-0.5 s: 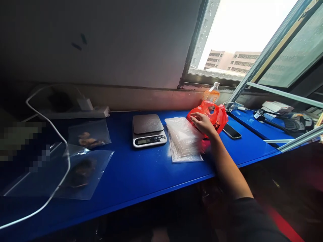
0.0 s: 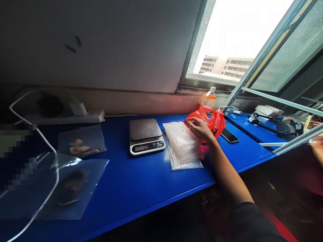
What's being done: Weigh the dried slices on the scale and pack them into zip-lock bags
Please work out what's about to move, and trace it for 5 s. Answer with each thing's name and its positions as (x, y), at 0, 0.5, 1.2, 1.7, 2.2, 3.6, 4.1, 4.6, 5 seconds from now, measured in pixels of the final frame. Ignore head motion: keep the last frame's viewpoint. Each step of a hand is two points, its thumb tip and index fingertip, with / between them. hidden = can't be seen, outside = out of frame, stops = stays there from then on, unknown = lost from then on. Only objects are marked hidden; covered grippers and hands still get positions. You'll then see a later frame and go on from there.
clear zip-lock bag for light brown slices: (82, 143) (82, 143) (86, 143) (89, 142) (155, 152) (148, 164) (147, 164) (150, 163) (151, 164)
right hand: (189, 123)/(187, 122) (185, 124)/(183, 122) (174, 120)/(172, 120) (168, 120)/(166, 119) (164, 127)/(157, 126) (163, 143)/(163, 133) (163, 143)/(163, 132) (166, 144)/(166, 133) (167, 145)/(167, 134)

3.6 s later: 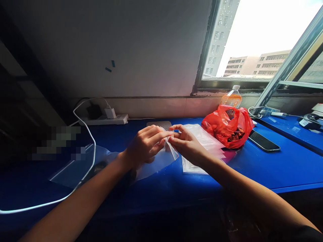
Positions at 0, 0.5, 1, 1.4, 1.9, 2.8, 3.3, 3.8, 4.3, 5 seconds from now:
clear zip-lock bag for light brown slices: (154, 158) (153, 158) (155, 157) (156, 158) (157, 161) (156, 161) (158, 162) (150, 171) (151, 150) (203, 131)
left hand: (165, 139)/(171, 137) (167, 141)/(170, 142) (165, 139)/(171, 138) (166, 142)/(168, 142) (168, 144)/(168, 147) (167, 143)/(168, 144) (166, 143)/(169, 147) (168, 146)/(167, 150) (172, 171)/(175, 129) unknown
right hand: (168, 138)/(171, 131) (169, 138)/(171, 129) (171, 138)/(173, 129) (172, 140)/(174, 131) (172, 137)/(173, 131) (172, 141)/(177, 136) (177, 145)/(174, 149) (168, 159)/(172, 156) (166, 164)/(160, 137) (188, 137)/(175, 143)

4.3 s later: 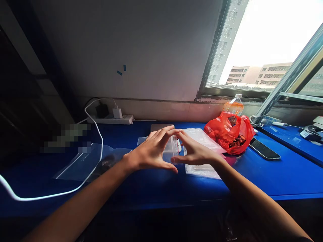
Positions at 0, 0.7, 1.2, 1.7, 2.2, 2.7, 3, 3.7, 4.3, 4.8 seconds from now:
clear zip-lock bag for light brown slices: (157, 149) (208, 134) (246, 122) (301, 128) (242, 128) (243, 116) (244, 113) (184, 118) (178, 122) (181, 120)
right hand: (171, 164)/(166, 138) (193, 139)/(180, 144) (258, 138)/(261, 137) (293, 142)/(312, 141) (254, 131)/(252, 122) (246, 109)/(246, 108) (250, 100)/(251, 98) (211, 102)/(204, 111) (197, 114)/(194, 122) (200, 114)/(196, 121)

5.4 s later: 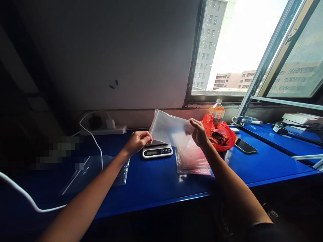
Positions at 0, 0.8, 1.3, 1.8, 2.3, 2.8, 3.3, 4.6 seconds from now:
clear zip-lock bag for light brown slices: (171, 130) (154, 172) (156, 170) (149, 163) (146, 154) (142, 153) (145, 156) (200, 140)
left hand: (152, 136)/(151, 140) (161, 142)/(159, 144) (163, 141)/(162, 143) (155, 133)/(154, 136) (144, 127)/(143, 129) (139, 126)/(138, 128) (139, 131)/(138, 131) (97, 165)/(92, 163)
right hand: (188, 123)/(190, 127) (164, 142)/(162, 134) (164, 142)/(165, 134) (161, 139)/(161, 138) (164, 139)/(162, 137) (163, 139)/(159, 143) (167, 140)/(162, 140) (203, 125)/(199, 125)

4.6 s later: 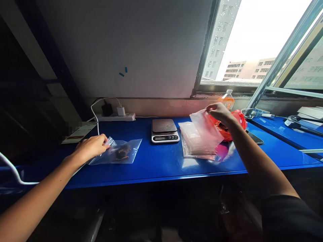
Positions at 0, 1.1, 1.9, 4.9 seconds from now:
clear zip-lock bag for light brown slices: (206, 129) (199, 133) stops
clear zip-lock bag for dark slices: (115, 152) (158, 157) (156, 162) (243, 120)
red plastic bag of dried slices: (230, 125) (230, 125) (230, 125) (223, 123)
left hand: (111, 145)/(107, 144) (168, 139)/(167, 139) (166, 138)/(166, 138) (218, 112)/(212, 112)
right hand: (210, 114)/(206, 115) (168, 134)/(168, 132) (166, 138)/(170, 141) (250, 127)/(254, 123)

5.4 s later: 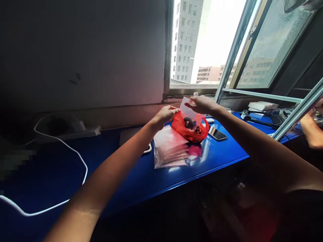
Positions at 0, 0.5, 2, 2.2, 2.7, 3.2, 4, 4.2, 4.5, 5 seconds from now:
clear zip-lock bag for dark slices: (191, 112) (200, 98) (116, 151) (116, 157) (121, 176) (123, 186) (124, 179) (123, 171) (114, 165) (84, 144)
left hand: (181, 111)/(180, 112) (155, 126)/(154, 128) (104, 131)/(105, 131) (111, 135)/(113, 135) (125, 144)/(125, 150) (132, 149)/(131, 154) (133, 145)/(133, 148) (128, 140)/(129, 144) (118, 134)/(117, 136) (61, 127)/(57, 125)
right hand: (185, 105)/(189, 106) (205, 77)/(205, 83) (144, 137)/(149, 152) (137, 138)/(144, 148) (133, 146)/(135, 146) (131, 149)/(133, 142) (132, 146)/(136, 141) (133, 143)/(137, 139) (133, 144)/(136, 139) (138, 141)/(136, 132)

